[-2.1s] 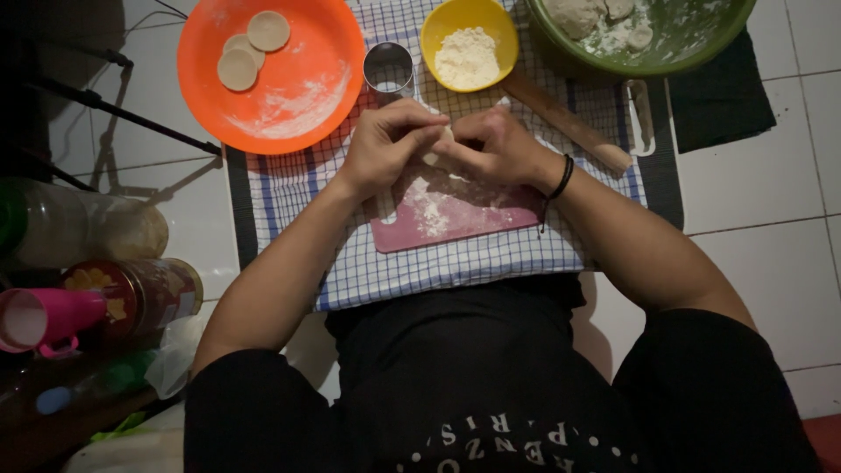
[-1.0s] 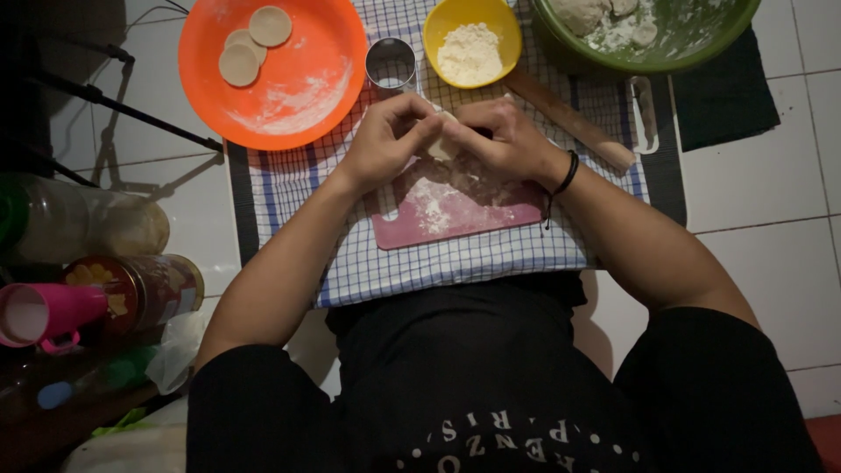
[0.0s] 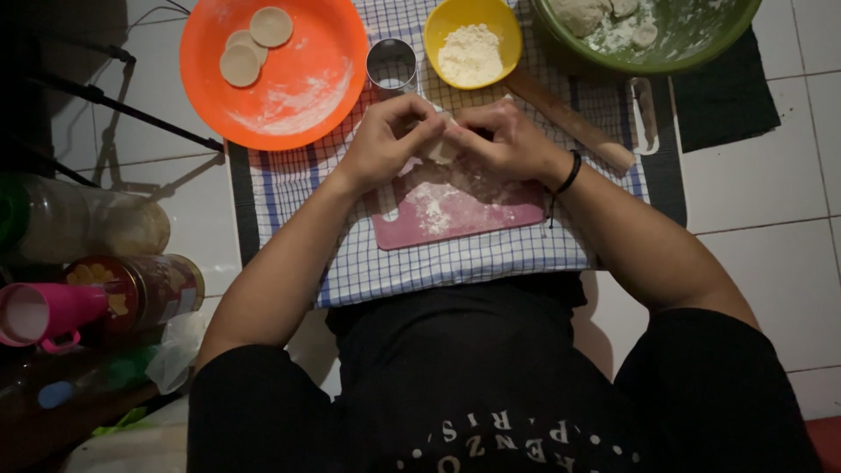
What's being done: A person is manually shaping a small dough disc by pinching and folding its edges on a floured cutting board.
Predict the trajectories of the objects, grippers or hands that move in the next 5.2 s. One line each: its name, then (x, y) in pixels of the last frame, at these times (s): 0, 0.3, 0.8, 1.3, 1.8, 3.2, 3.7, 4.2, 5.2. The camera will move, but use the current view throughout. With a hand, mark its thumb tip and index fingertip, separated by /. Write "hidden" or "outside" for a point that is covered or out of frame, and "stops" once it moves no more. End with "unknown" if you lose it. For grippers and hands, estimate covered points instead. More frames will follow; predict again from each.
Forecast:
small dough disc: (443, 141) (444, 139) (442, 126) (438, 124) (434, 127) (431, 122) (427, 126) (429, 120) (431, 119)
left hand: (443, 121)/(440, 127) (441, 115)/(439, 123) (441, 113)/(444, 122) (447, 125)/(443, 133) (452, 120)/(442, 139) (449, 125)/(449, 116) (442, 125)/(439, 120) (448, 119)/(445, 116) (449, 127)/(445, 106)
right hand: (448, 133)/(461, 153) (447, 131)/(460, 149) (446, 133)/(463, 154) (441, 148)/(459, 158) (445, 154)/(461, 159) (441, 146)/(457, 153) stops

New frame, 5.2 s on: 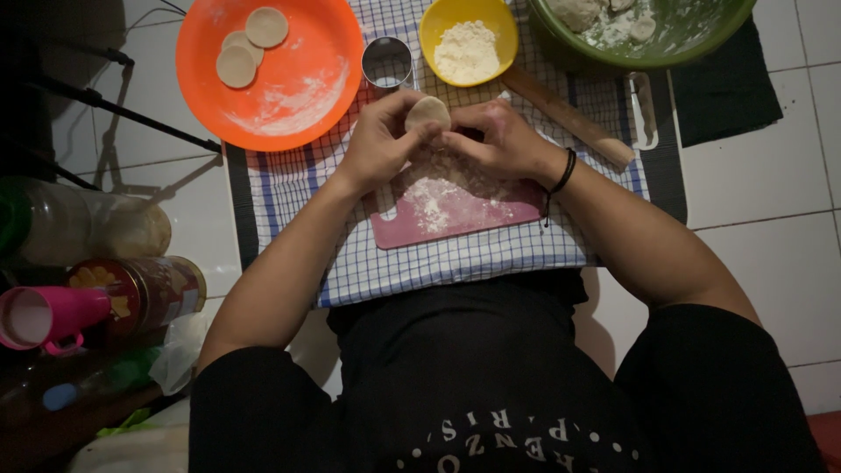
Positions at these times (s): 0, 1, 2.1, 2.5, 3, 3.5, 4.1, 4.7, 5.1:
small dough disc: (427, 117) (429, 115) (434, 122) (432, 123) (435, 128) (438, 136) stops
left hand: (445, 125)/(441, 104) (431, 128)/(430, 95) (449, 149)/(436, 164) (447, 147)/(433, 165) (450, 150)/(432, 170) (452, 160)/(434, 172) stops
right hand: (437, 140)/(451, 150) (441, 145)/(446, 148) (448, 128)/(465, 151) (446, 129)/(467, 151) (448, 130)/(468, 153) (441, 142)/(471, 159) stops

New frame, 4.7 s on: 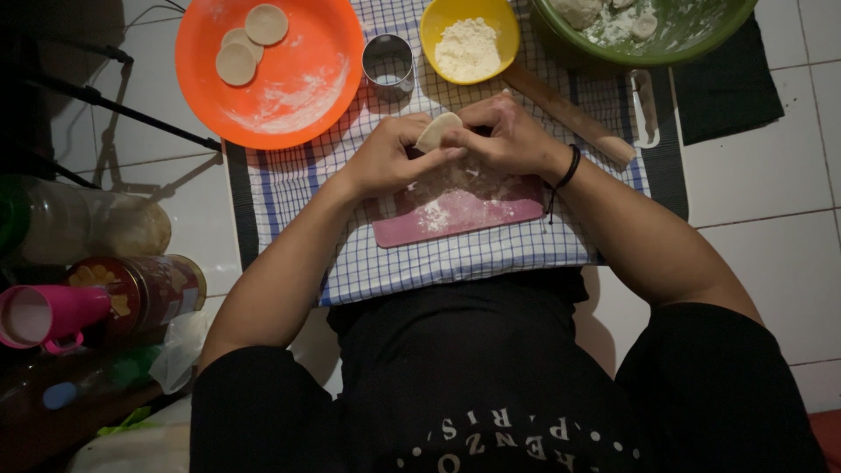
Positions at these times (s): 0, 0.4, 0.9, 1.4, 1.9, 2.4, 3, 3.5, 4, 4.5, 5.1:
left hand: (455, 159)/(435, 168) (455, 157)/(434, 168) (454, 156)/(438, 167) (449, 145)/(440, 164) (449, 148)/(438, 166) (439, 112)/(439, 129) (441, 115)/(442, 117) (444, 125)/(443, 127) (444, 121)/(443, 116) (447, 123)/(444, 116) (444, 121)/(446, 106)

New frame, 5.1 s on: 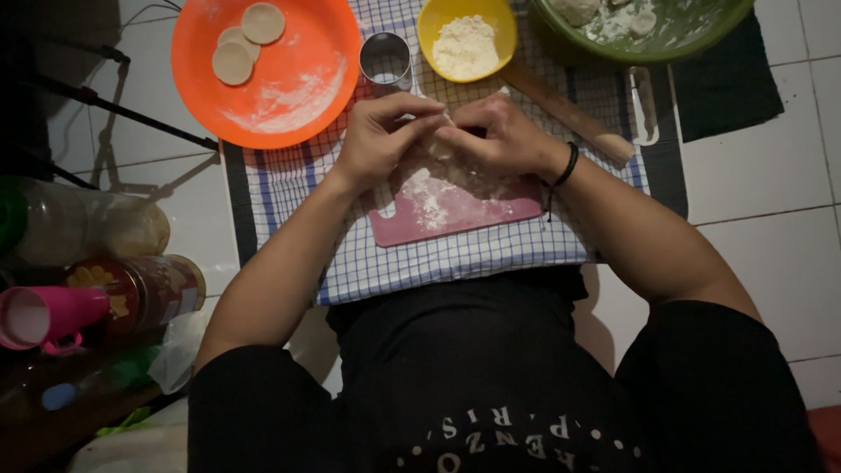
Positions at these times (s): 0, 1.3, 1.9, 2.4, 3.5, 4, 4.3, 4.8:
small dough disc: (442, 137) (438, 136) (431, 135) (428, 132) (438, 122) (439, 114) (439, 122) (437, 130)
left hand: (442, 120)/(444, 105) (446, 130)/(446, 113) (429, 124)/(429, 119) (430, 124)/(428, 106) (425, 118)/(421, 113) (434, 119)/(438, 122) (435, 120)/(432, 129) (453, 138)/(436, 139)
right hand: (437, 136)/(465, 152) (435, 146)/(459, 159) (438, 150)/(466, 162) (442, 147)/(457, 157) (446, 130)/(445, 128) (444, 134)/(438, 136) (438, 151)/(434, 143) (438, 147)/(453, 156)

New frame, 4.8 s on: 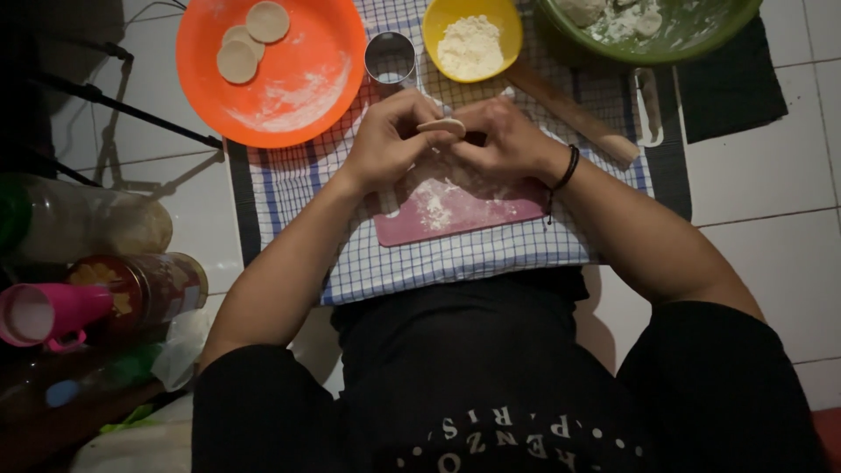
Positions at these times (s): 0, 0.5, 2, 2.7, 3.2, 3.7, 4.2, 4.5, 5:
small dough disc: (442, 129) (436, 106) (433, 127) (436, 123) (434, 119) (437, 115) (437, 119) stops
left hand: (457, 138)/(441, 138) (439, 106)/(437, 102) (445, 121)/(445, 115) (435, 105)/(435, 104) (437, 117)/(435, 122) (438, 118)/(437, 108) (434, 117)/(426, 115) (433, 117)/(434, 110) (433, 117)/(433, 111)
right hand: (442, 146)/(457, 155) (443, 125)/(461, 143) (438, 141)/(465, 158) (442, 129)/(451, 133) (450, 125)/(452, 124) (450, 128)/(448, 116) (451, 117)/(451, 117) (452, 120)/(460, 124) (448, 131)/(448, 120)

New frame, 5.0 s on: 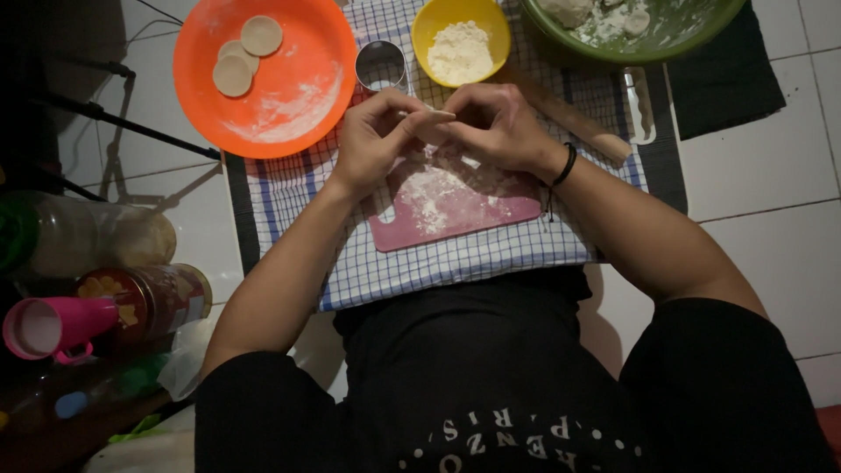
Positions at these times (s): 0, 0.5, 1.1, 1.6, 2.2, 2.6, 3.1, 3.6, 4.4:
left hand: (425, 120)/(425, 114) (421, 120)/(411, 120) (423, 118)/(423, 112) (433, 128)/(432, 113) (434, 102)/(433, 105) (427, 105)/(426, 107) stops
right hand: (441, 133)/(440, 123) (441, 142)/(438, 125) (445, 127)/(450, 122) (438, 136)/(441, 127) (487, 107)/(486, 108) (468, 227)/(457, 170) (463, 232)/(463, 172) (460, 242)/(473, 179) (427, 267)/(426, 197)

